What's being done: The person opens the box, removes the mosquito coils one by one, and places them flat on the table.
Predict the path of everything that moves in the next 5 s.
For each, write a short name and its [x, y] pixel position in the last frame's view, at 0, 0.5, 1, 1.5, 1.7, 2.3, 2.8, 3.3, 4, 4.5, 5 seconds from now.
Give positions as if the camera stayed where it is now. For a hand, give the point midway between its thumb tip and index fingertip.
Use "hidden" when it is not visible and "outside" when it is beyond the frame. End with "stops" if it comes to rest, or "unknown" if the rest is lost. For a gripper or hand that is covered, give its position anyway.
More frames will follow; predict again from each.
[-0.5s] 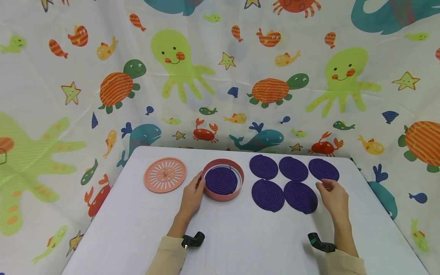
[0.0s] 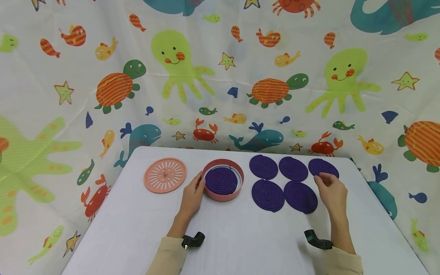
right hand: [316, 176] [308, 171] [292, 168] [277, 167] [272, 167] [257, 168] [247, 167] [238, 168] [232, 168] [226, 170] [223, 172]

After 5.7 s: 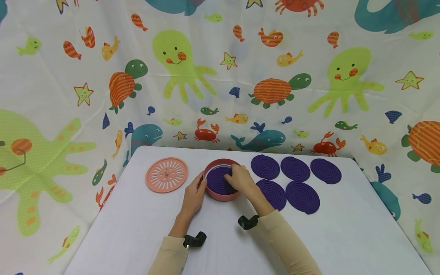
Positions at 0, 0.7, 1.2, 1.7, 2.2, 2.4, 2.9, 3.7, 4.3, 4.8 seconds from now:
purple spiral mosquito coil: [223, 180] [223, 181] [223, 180] [223, 180] [223, 180] [223, 179] [225, 178] [231, 176] [240, 175] [248, 174]
right hand: [224, 173] [226, 171] [226, 171] [227, 174] [227, 175] [227, 174] [230, 173] [238, 171] [247, 171] [257, 171]

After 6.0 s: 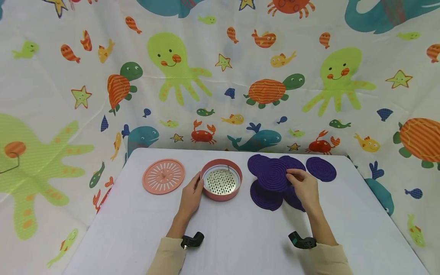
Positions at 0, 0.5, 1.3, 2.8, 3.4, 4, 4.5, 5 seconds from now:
purple spiral mosquito coil: [274, 175] [287, 176] [306, 178] [329, 190] [334, 195] stops
right hand: [284, 174] [298, 175] [319, 178] [341, 192] [347, 197] [348, 201] [350, 202] [353, 201]

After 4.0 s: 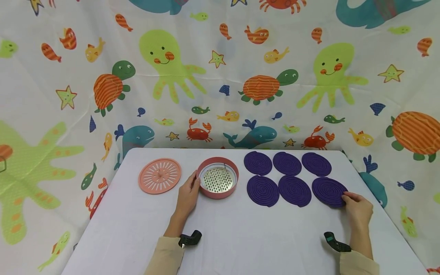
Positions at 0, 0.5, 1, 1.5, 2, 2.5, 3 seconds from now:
right hand: [343, 195] [345, 196] [348, 195] [343, 189] [333, 180] [323, 174] unknown

